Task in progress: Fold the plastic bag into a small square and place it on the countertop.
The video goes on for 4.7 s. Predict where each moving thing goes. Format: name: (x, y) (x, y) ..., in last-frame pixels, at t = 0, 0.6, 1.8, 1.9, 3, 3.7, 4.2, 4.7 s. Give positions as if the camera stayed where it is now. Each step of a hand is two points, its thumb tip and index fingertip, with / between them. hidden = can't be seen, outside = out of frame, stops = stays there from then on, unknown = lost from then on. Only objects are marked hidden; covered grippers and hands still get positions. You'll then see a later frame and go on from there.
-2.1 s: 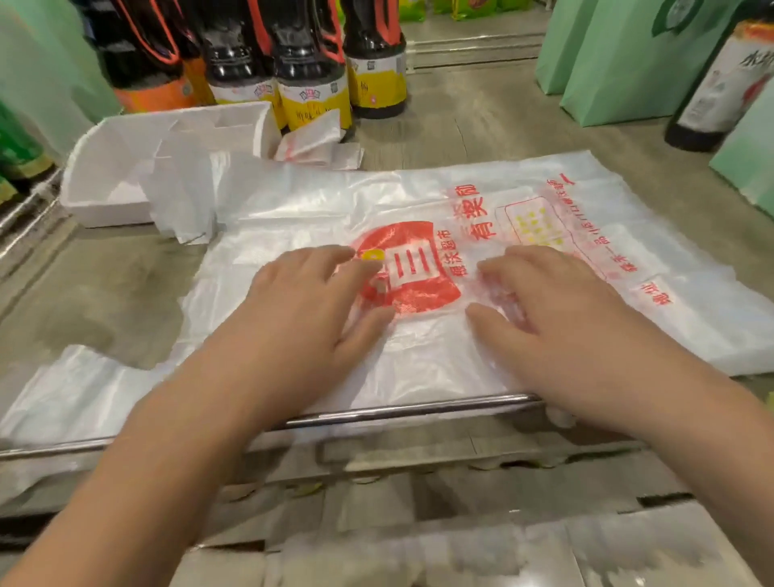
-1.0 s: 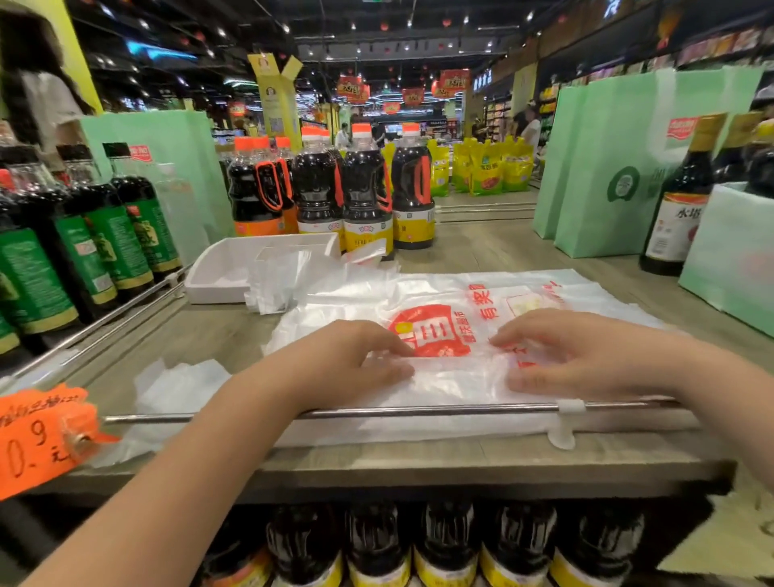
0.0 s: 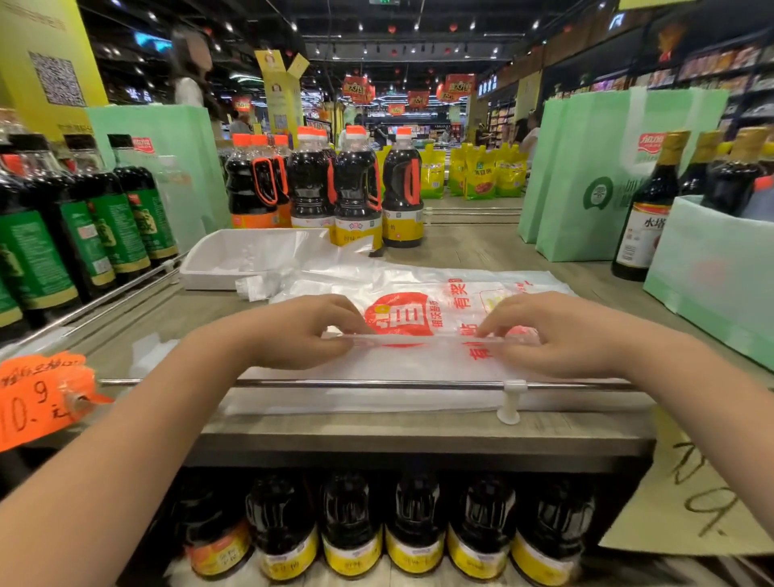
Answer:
white plastic bag with red print: (423, 329) (411, 329) (425, 323) (424, 323) (412, 324) (408, 305) (403, 300) (412, 311)
left hand: (355, 342)/(377, 340) (303, 347)/(303, 349) (376, 358)/(399, 325) (377, 359)/(398, 330) (351, 329)/(375, 317) (344, 299)/(341, 288) (340, 295)/(351, 274) (365, 335)/(377, 305)
right hand: (490, 344)/(475, 342) (540, 346)/(537, 350) (501, 326)/(497, 290) (465, 335)/(449, 301) (484, 340)/(454, 318) (475, 302)/(472, 280) (456, 293)/(449, 268) (458, 330)/(453, 300)

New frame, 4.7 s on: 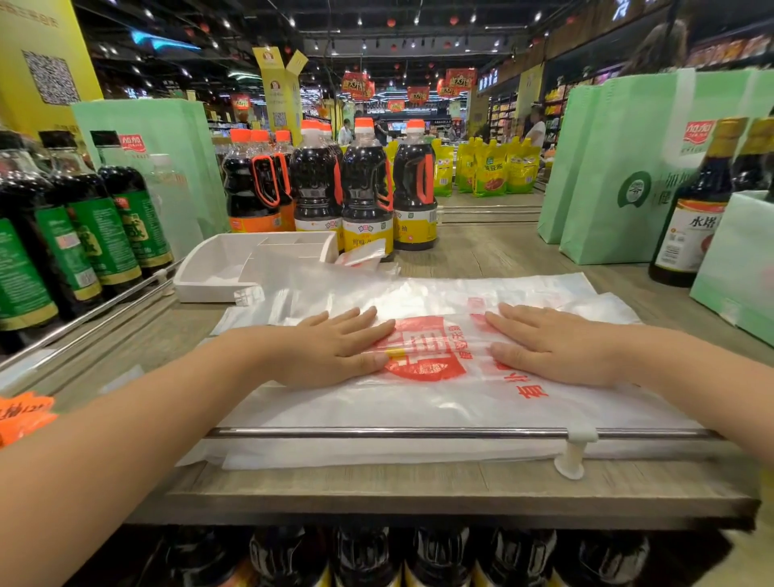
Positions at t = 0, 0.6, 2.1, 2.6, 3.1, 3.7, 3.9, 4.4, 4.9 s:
white plastic bag with red print: (438, 329) (434, 321) (432, 317) (432, 325) (414, 327) (418, 293) (403, 277) (400, 305) (436, 341)
left hand: (386, 359)/(397, 321) (358, 339)/(374, 332) (381, 329)/(400, 301) (377, 340)/(384, 311) (369, 345)/(353, 313) (374, 302)/(353, 280) (348, 308)/(352, 284) (371, 305)/(403, 294) (393, 377)/(426, 345)
right hand: (494, 352)/(482, 313) (518, 342)/(505, 335) (482, 324)/(464, 304) (497, 334)/(487, 308) (476, 347)/(483, 324) (468, 312)/(464, 305) (458, 257)/(455, 262) (414, 327)/(405, 318) (464, 344)/(430, 313)

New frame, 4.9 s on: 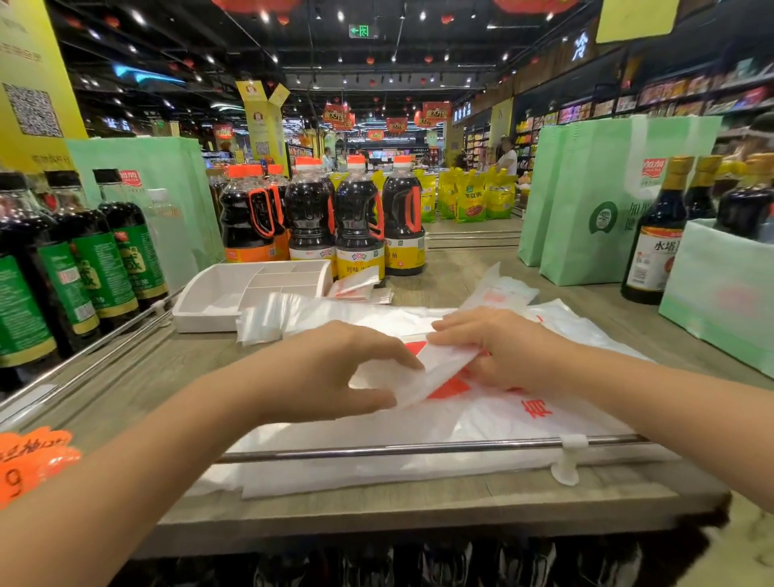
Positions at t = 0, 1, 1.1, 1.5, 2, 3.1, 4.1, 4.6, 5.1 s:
white plastic bag with red print: (435, 363) (493, 349) (493, 348) (496, 348) (494, 350) (455, 348) (451, 335) stops
left hand: (400, 398)/(429, 367) (475, 378)/(476, 317) (461, 348)/(452, 317) (446, 415)/(466, 374) (443, 393)/(474, 373) (429, 385)/(444, 367) (438, 347)/(429, 369) (442, 360)/(432, 346) (448, 387)/(440, 360)
right hand: (460, 364)/(427, 337) (486, 399)/(507, 404) (483, 398)/(499, 393) (488, 393)/(493, 363) (520, 393)/(480, 374) (478, 383)/(460, 386) (463, 340)/(493, 371) (464, 359)/(486, 359) (456, 363)/(467, 375)

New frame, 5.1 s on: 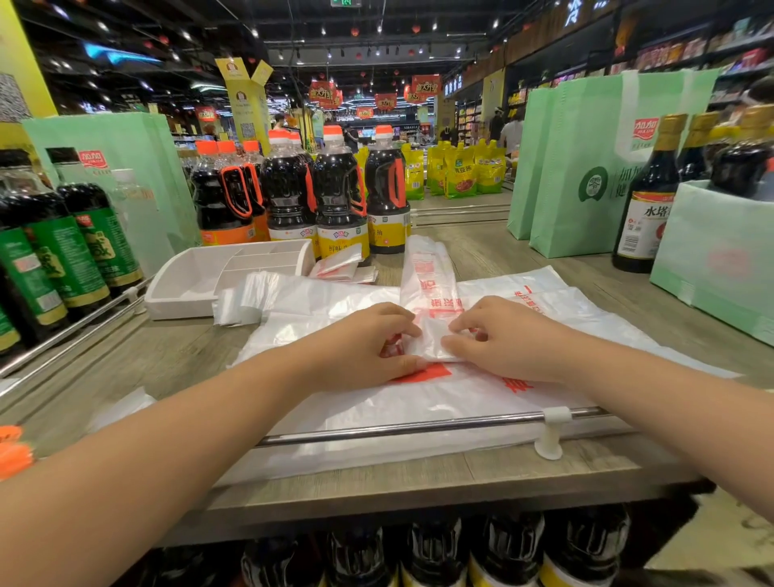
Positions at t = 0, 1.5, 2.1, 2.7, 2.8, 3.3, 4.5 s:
left hand: (429, 364)/(422, 336) (413, 357)/(426, 345) (410, 313)/(402, 336) (417, 329)/(405, 308) (418, 334)/(412, 323) (411, 362)/(418, 323) (411, 356)/(419, 338)
right hand: (437, 338)/(450, 350) (458, 356)/(442, 348) (449, 310)/(461, 335) (441, 332)/(441, 325) (435, 342)/(449, 343) (443, 360)/(450, 327) (454, 349)/(455, 341)

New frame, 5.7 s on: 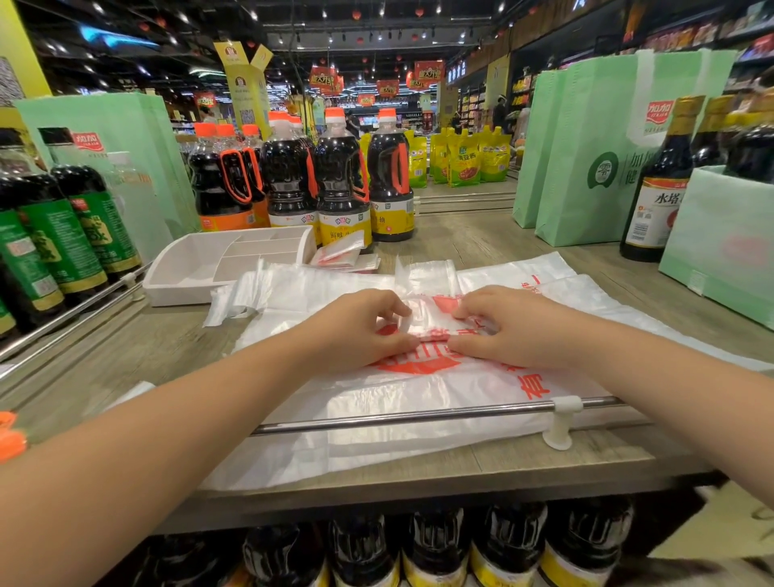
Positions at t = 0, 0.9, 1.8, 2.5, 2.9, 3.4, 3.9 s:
white plastic bag with red print: (429, 310) (434, 307) (439, 325) (442, 318) (439, 297) (438, 316) (435, 325)
left hand: (418, 336)/(409, 314) (426, 319)/(413, 273) (435, 348)/(429, 299) (424, 342)/(423, 313) (416, 299)/(409, 320) (412, 299)/(387, 329) (416, 316)/(421, 301)
right hand: (448, 340)/(452, 318) (456, 347)/(458, 330) (453, 342)/(441, 310) (463, 320)/(467, 331) (462, 297)/(463, 298) (454, 310)/(459, 305) (451, 319)/(451, 316)

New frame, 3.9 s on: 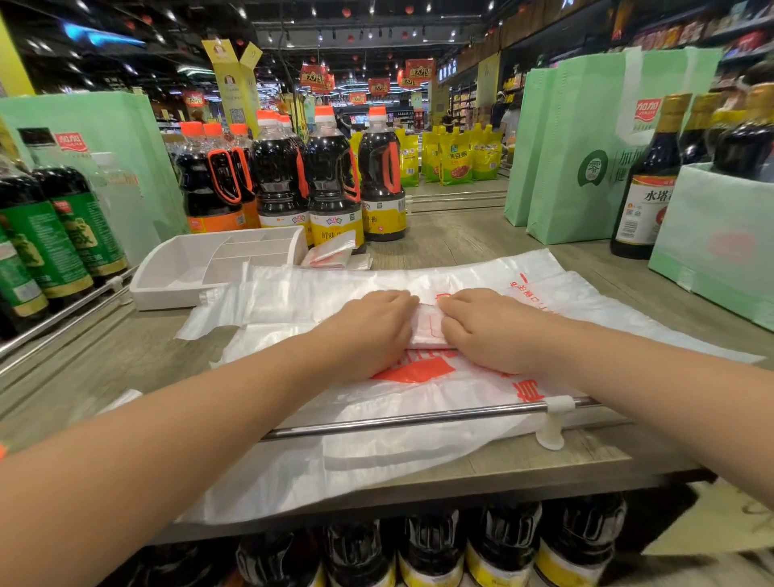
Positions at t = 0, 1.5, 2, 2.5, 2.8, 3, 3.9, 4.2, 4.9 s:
white plastic bag with red print: (428, 326) (417, 324) (414, 333) (410, 328) (411, 328) (409, 328) (410, 330) (409, 329) (388, 308)
left hand: (408, 316)/(414, 301) (406, 317)/(407, 304) (411, 334)/(396, 298) (392, 317)/(393, 316) (407, 338)/(401, 304) (403, 342)/(394, 306) (399, 344)/(393, 310) (403, 338)/(393, 314) (383, 315)/(359, 285)
right hand: (444, 319)/(444, 315) (430, 330)/(427, 307) (425, 337)/(422, 307) (424, 328)/(432, 324) (423, 334)/(414, 304) (423, 334)/(416, 304) (424, 336)/(420, 305) (418, 328)/(444, 336) (395, 320)/(415, 316)

